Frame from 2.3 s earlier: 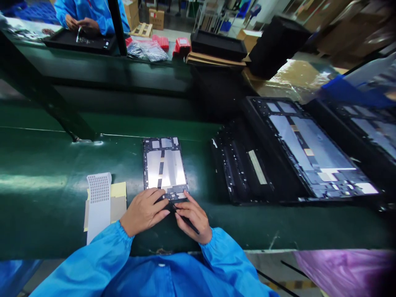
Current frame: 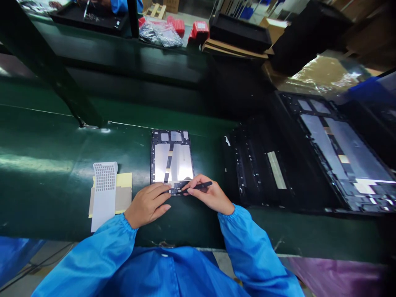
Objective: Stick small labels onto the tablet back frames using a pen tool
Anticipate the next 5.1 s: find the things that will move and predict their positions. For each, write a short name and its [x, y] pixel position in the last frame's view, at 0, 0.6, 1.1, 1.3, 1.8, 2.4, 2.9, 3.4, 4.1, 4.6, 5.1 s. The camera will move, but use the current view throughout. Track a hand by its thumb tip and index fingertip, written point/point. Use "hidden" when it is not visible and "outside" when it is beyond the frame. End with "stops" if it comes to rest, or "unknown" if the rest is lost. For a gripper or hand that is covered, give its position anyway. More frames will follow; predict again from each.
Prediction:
black tablet back frame with silver panel: [171, 161] [172, 160] [172, 161] [172, 160] [173, 161] [149, 113] [116, 99] stops
black tablet back frame with silver panel: [337, 151] [337, 151] [337, 151] [337, 151] [337, 151] [337, 151] [337, 151] [345, 137] [388, 146] [174, 182] [170, 174]
black pen-like tweezers: [199, 186] [197, 187] [197, 186] [197, 187] [223, 189] [302, 204] outside [388, 196] outside [216, 197] [127, 176]
left hand: [168, 205]/[172, 196] [169, 207]/[172, 196] [175, 215]/[174, 197] [176, 213]/[173, 197] [176, 213]/[174, 196] [144, 220]/[152, 212] [216, 212]/[232, 201] [315, 164]/[302, 136] [318, 197]/[277, 144] [158, 215]/[154, 195] [125, 209]/[131, 200]
right hand: [188, 190]/[191, 189] [186, 191]/[189, 190] [186, 191]/[188, 189] [186, 191]/[189, 190] [215, 185]/[211, 186] [128, 141]/[141, 119] outside [387, 184]/[386, 180] outside [200, 203]/[203, 186] [113, 184]/[124, 181]

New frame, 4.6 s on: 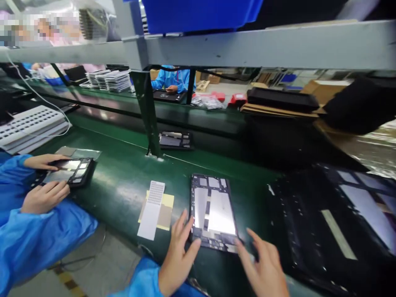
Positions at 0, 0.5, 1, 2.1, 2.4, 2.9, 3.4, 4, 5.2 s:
black tablet back frame with silver panel: [212, 211] [209, 203] [209, 203] [209, 203] [209, 203] [209, 202] [210, 202] [211, 202] [208, 200]
black pen-like tweezers: [256, 229] [176, 193] [172, 191] [183, 202] [200, 200] [226, 220] [221, 223] [220, 224] [187, 197]
left hand: [195, 237]/[192, 217] [165, 222]/[171, 217] [165, 223]/[169, 218] [176, 233]/[181, 230] [174, 231]/[178, 226] [193, 231]/[193, 226] [193, 233]/[197, 229] [193, 233]/[197, 229] [171, 226]/[173, 221]
right hand: [239, 241]/[243, 229] [167, 195]/[172, 197] [163, 194]/[168, 195] [176, 204]/[178, 204] [189, 204]/[192, 203] [218, 225]/[220, 222] [213, 227]/[213, 225] [212, 228]/[212, 225] [179, 201]/[182, 201]

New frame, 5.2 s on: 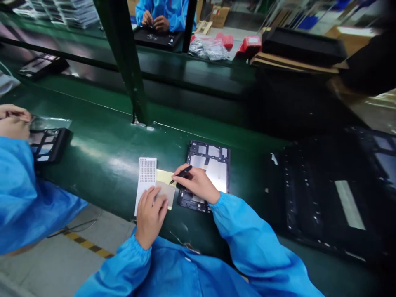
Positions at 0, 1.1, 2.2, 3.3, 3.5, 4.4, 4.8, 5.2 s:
black tablet back frame with silver panel: [207, 175] [208, 176] [210, 176] [198, 173] [198, 173] [212, 173] stops
black pen-like tweezers: [182, 173] [229, 197] [233, 198] [167, 158] [167, 158] [245, 226] [243, 224] [242, 224]
white sheet of small round labels: [146, 181] [146, 181] [146, 181] [149, 198] [149, 198] [151, 187] stops
left hand: [164, 202]/[166, 197] [190, 212]/[190, 199] [194, 209]/[194, 196] [150, 166]/[152, 159] [151, 167]/[153, 159] [201, 205]/[205, 203] [201, 208]/[211, 206] [202, 208]/[210, 207]
right hand: [173, 178]/[175, 177] [223, 201]/[223, 198] [226, 202]/[225, 199] [157, 162]/[157, 161] [156, 162]/[157, 161] [233, 219]/[233, 219] [231, 217]/[230, 216] [227, 217]/[229, 215]

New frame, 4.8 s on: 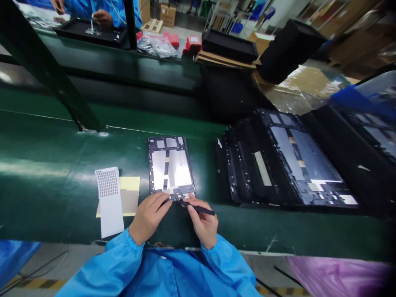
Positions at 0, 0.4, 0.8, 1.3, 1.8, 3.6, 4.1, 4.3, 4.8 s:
black tablet back frame with silver panel: [170, 168] [171, 168] [171, 168] [170, 168] [171, 167] [171, 167] [146, 115] [123, 107] [123, 107]
black pen-like tweezers: [200, 210] [200, 210] [199, 211] [199, 219] [215, 225] hidden hidden hidden [348, 211]
left hand: [166, 206]/[174, 201] [166, 206]/[173, 202] [167, 206]/[173, 202] [168, 205]/[174, 202] [164, 210]/[165, 199] [159, 213]/[161, 213] unknown
right hand: [191, 206]/[190, 205] [189, 207]/[188, 205] [189, 207]/[188, 206] [189, 211]/[187, 209] [208, 212]/[200, 208] [189, 199]/[200, 180] [123, 143]/[126, 124] [123, 155]/[114, 146] [359, 205]/[332, 195]

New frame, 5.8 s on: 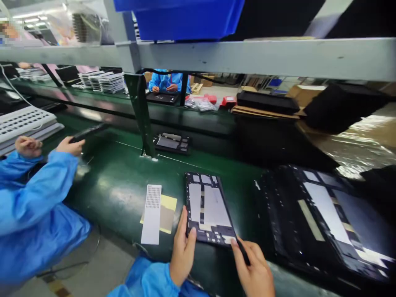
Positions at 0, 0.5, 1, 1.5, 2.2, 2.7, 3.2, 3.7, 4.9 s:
black tablet back frame with silver panel: [208, 208] [200, 202] [200, 202] [200, 202] [203, 203] [199, 196] stops
black pen-like tweezers: [243, 252] [190, 205] [172, 196] [171, 197] [231, 245] [209, 214] [206, 213] [205, 216] [210, 207]
left hand: [191, 230]/[185, 210] [163, 229]/[167, 218] [163, 229]/[168, 219] [164, 228]/[167, 218] [198, 234]/[200, 230] [184, 223]/[184, 210] [184, 223]/[185, 209] [183, 225]/[184, 211] [169, 225]/[171, 218]
right hand: [235, 245]/[233, 239] [188, 196]/[185, 207] [166, 200]/[167, 197] [166, 200]/[168, 199] [220, 240]/[223, 240] [200, 218]/[202, 215] [199, 218]/[200, 215] [198, 220]/[200, 216] [201, 211]/[204, 208]

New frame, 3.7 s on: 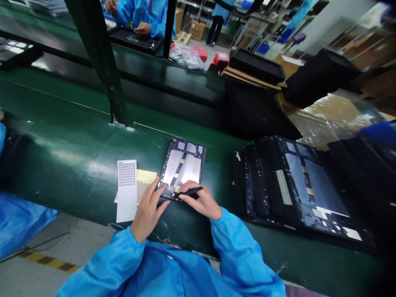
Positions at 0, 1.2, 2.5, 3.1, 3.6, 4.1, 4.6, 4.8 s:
black pen-like tweezers: [189, 191] [194, 182] [208, 182] [161, 168] [157, 167] [206, 195] [216, 207] [215, 206]
white sheet of small round labels: [127, 191] [127, 191] [129, 190] [133, 208] [133, 209] [128, 184] stops
left hand: [165, 201]/[166, 187] [150, 202]/[151, 195] [134, 189]/[132, 177] [140, 174]/[141, 166] [142, 175]/[144, 167] [153, 198]/[158, 191] [180, 199]/[186, 196] [180, 200]/[185, 197]
right hand: [182, 196]/[183, 192] [186, 187]/[188, 184] [199, 184]/[202, 183] [149, 171]/[151, 171] [147, 170]/[149, 169] [197, 193]/[201, 193] [205, 202]/[205, 202] [204, 202]/[205, 202]

